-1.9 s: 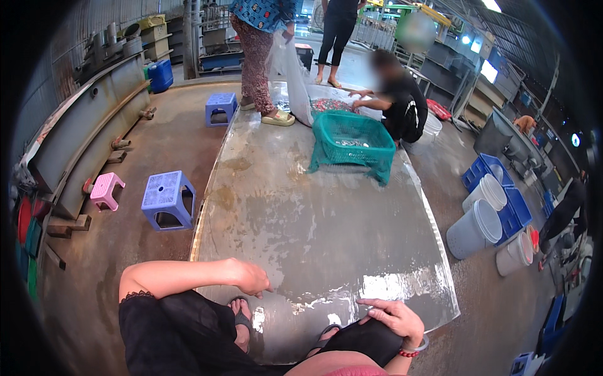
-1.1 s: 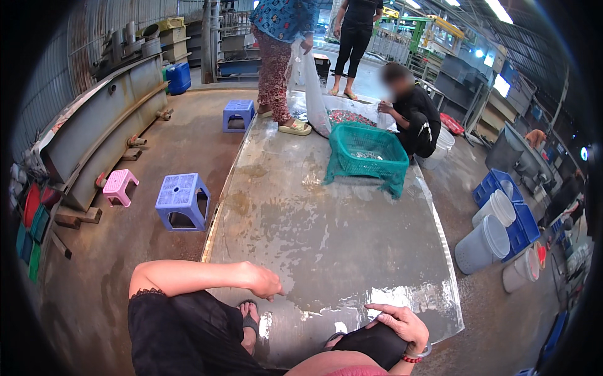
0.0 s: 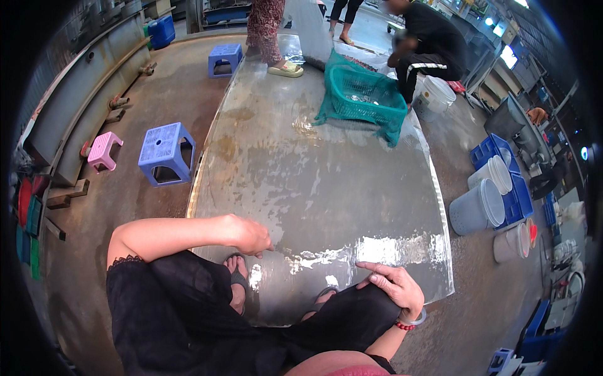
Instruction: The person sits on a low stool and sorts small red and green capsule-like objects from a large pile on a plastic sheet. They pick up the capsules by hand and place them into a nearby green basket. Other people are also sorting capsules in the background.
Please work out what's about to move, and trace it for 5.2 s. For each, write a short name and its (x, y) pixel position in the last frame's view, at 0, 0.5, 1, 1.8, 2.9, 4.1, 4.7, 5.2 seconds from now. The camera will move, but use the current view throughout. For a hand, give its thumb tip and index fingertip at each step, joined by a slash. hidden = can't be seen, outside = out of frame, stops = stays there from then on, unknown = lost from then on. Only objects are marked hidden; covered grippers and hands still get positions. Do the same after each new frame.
left hand: (259, 258)/(270, 249) (258, 248)/(270, 236) (260, 251)/(270, 239) (258, 248)/(267, 236) (254, 247)/(263, 237) (248, 250)/(258, 242) unknown

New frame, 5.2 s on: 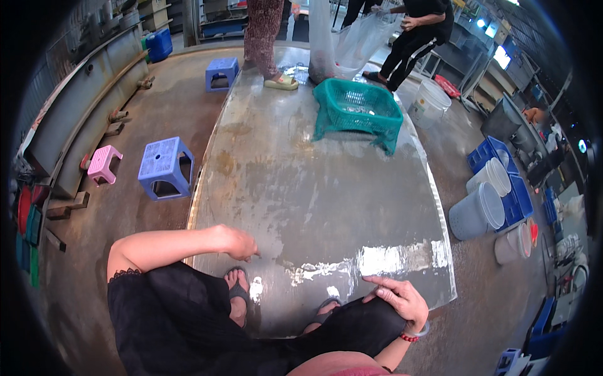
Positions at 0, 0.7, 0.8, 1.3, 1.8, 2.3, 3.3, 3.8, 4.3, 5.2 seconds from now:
left hand: (248, 264)/(257, 255) (247, 259)/(255, 250) (247, 258)/(253, 250) (245, 258)/(254, 249) (247, 259)/(255, 250) (245, 256)/(255, 247) (263, 257)/(272, 245) (261, 258)/(269, 247) (259, 258)/(268, 249) (255, 258)/(264, 247)

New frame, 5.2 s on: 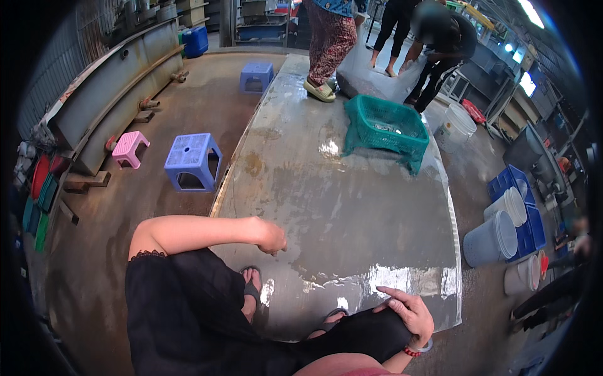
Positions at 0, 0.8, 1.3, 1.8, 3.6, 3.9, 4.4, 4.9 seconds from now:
translucent white mesh sheet: hidden (551, 225) (551, 225) (329, 49) (315, 212) (330, 230) (318, 236) (332, 243)
left hand: (274, 258)/(284, 249) (275, 253)/(286, 240) (421, 168)/(435, 87) (233, 118)/(217, 144) unknown
right hand: (390, 302)/(382, 290) (375, 288)/(366, 277) (441, 277)/(472, 268) (401, 294)/(407, 260) (330, 286)/(324, 285) (331, 328)/(336, 322) (334, 322)/(328, 321) (371, 317)/(370, 313)

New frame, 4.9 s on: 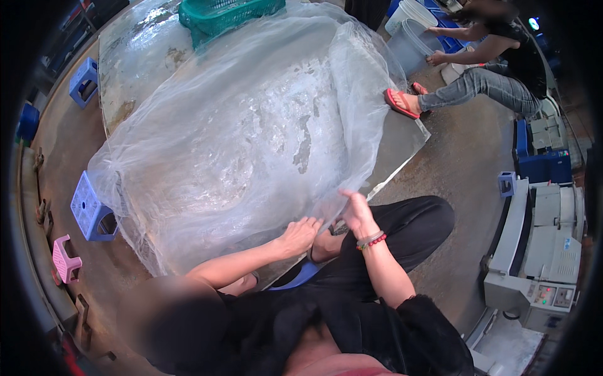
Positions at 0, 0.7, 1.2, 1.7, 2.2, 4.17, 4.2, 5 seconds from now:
translucent white mesh sheet: (254, 146) (255, 144) (237, 157) (252, 137) (266, 135) (246, 155) stops
left hand: (314, 241)/(320, 220) (290, 221)/(293, 216) (284, 219)/(289, 215) (287, 223)/(293, 219) (277, 219)/(270, 201) (258, 185)/(253, 166) (261, 174)/(254, 152) (276, 160)/(271, 140)
right hand: (346, 187)/(342, 183) (399, 165)/(403, 167) (392, 159)/(392, 158) (399, 159)/(400, 159) (399, 156)/(400, 155) (363, 154)/(358, 145) (350, 149)/(346, 141) (279, 158)/(287, 138)

